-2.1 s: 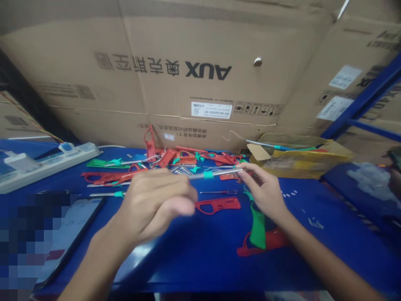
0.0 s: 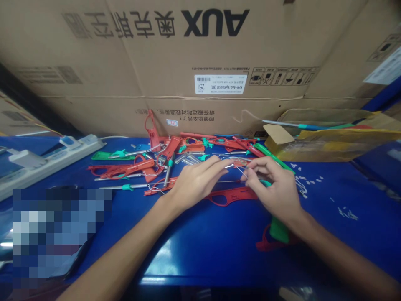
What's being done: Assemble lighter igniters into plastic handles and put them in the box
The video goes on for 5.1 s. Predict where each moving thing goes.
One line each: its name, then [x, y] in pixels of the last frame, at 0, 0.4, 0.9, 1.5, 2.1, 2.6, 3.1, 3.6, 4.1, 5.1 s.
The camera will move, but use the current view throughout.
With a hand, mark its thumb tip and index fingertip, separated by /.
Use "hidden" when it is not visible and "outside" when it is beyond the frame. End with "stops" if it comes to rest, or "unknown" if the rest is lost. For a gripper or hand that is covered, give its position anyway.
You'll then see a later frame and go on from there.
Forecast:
metal igniter tube with green collar and wires: [219, 169] [219, 170] [218, 169] [219, 169] [220, 171] [219, 169] [219, 174] [211, 171] [206, 169] [205, 174]
left hand: [225, 173]/[233, 162] [226, 174]/[228, 166] [224, 172]/[227, 165] [225, 173]/[227, 165] [226, 175]/[230, 167] [225, 171]/[229, 164] [225, 178]/[232, 171] [220, 173]/[234, 166] [217, 167]/[227, 158] [218, 174]/[225, 167]
right hand: [247, 171]/[248, 171] [245, 177]/[244, 177] [244, 174]/[242, 174] [245, 172]/[239, 167] [243, 174]/[238, 170] [239, 175]/[231, 162] [242, 177]/[237, 179] [243, 174]/[243, 161] [249, 164]/[250, 157] [246, 162]/[242, 161]

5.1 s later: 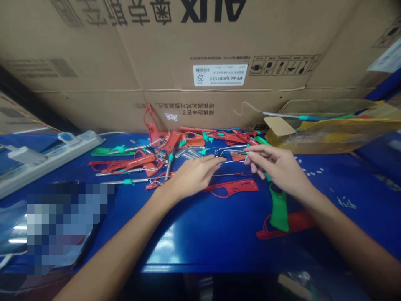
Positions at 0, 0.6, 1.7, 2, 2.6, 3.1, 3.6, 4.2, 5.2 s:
metal igniter tube with green collar and wires: [206, 166] [203, 165] [204, 166] [204, 163] [200, 165] [200, 167] [196, 172] [187, 192] [185, 192]
left hand: [219, 167]/[226, 159] [214, 163]/[222, 154] [218, 164]/[225, 157] [218, 162]/[224, 154] [213, 163]/[220, 158] [214, 166]/[220, 162] [212, 169]/[218, 166] [206, 191]/[213, 184] [206, 188]/[210, 188]
right hand: [247, 154]/[243, 153] [239, 165]/[236, 164] [245, 152]/[247, 167] [243, 156]/[241, 164] [236, 171]/[231, 172] [237, 168]/[237, 166] [236, 174]/[238, 174] [235, 189]/[234, 192] [232, 189]/[235, 193]

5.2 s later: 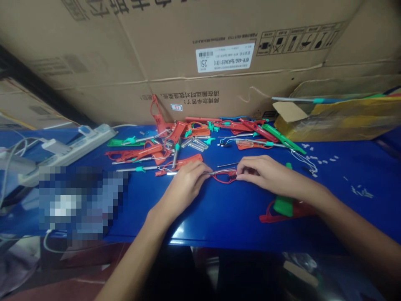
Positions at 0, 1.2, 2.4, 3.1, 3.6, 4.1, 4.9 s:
left hand: [210, 174]/[214, 175] [211, 178]/[214, 177] [210, 179]/[211, 177] [212, 179]/[214, 179] [213, 178]/[213, 179] [213, 179]/[213, 180] [216, 177]/[216, 162]
right hand: [235, 175]/[239, 179] [235, 175]/[240, 180] [235, 176]/[238, 180] [236, 174]/[238, 179] [241, 175]/[236, 180] [244, 180]/[235, 181] [244, 165]/[239, 165]

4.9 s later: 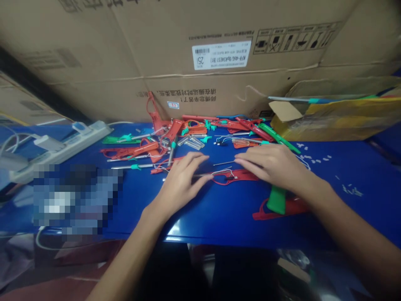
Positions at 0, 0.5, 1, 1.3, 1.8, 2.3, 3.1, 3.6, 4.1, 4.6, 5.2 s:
metal igniter tube with green collar and wires: [190, 176] [200, 174] [196, 176] [196, 176] [196, 176] [195, 177] [195, 177] [195, 177] [199, 175] [192, 176] [190, 175]
small green plastic trigger: [204, 140] [204, 140] [204, 140] [204, 140] [204, 140] [204, 140] [206, 137] [212, 153] [222, 176] [223, 176] [225, 175]
left hand: [211, 176]/[212, 160] [219, 172]/[219, 162] [221, 185]/[217, 175] [221, 184]/[216, 176] [221, 184]/[215, 174] [196, 148]/[204, 147] [210, 149]/[209, 144] [210, 145]/[211, 144] [219, 176]/[219, 176] [220, 177]/[218, 174] [224, 176]/[219, 173]
right hand: [239, 163]/[235, 163] [227, 175]/[225, 170] [226, 177]/[225, 176] [227, 177]/[229, 178] [233, 186]/[230, 183] [235, 173]/[234, 175] [233, 165]/[229, 167] [232, 167]/[227, 170] [235, 181]/[235, 177] [234, 174]/[234, 177] [232, 174]/[234, 178]

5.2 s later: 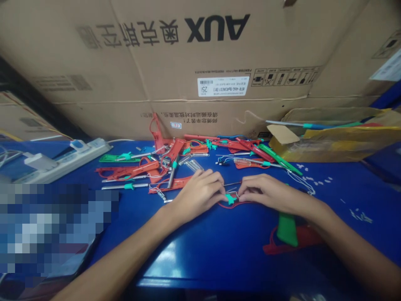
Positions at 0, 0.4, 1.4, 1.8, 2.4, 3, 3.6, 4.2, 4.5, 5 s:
left hand: [228, 200]/[223, 196] [227, 198]/[222, 195] [229, 199]/[224, 196] [228, 197]/[223, 198] [226, 196]/[223, 198] [227, 195]/[221, 196] [227, 198]/[222, 198] [228, 202]/[223, 200] [223, 208]/[223, 190] [220, 205]/[224, 197]
right hand: [237, 198]/[239, 202] [237, 197]/[241, 201] [237, 199]/[243, 202] [237, 199]/[243, 201] [237, 199]/[242, 202] [237, 200]/[242, 202] [237, 199]/[241, 202] [241, 201]/[231, 203] [243, 204]/[232, 205] [242, 202]/[229, 196]

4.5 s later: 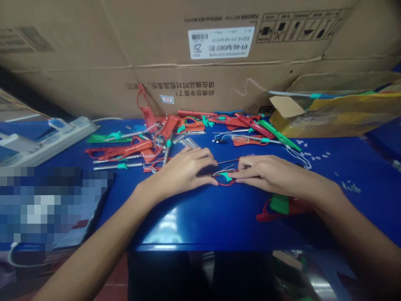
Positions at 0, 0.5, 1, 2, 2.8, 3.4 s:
left hand: [218, 184]/[218, 167] [215, 181]/[220, 174] [216, 181]/[220, 175] [216, 181]/[218, 175] [217, 178]/[215, 169] [218, 176]/[213, 171]
right hand: [238, 180]/[227, 181] [237, 178]/[224, 173] [237, 177]/[229, 174] [236, 181]/[229, 179] [244, 160]/[239, 162] [236, 166]/[232, 169]

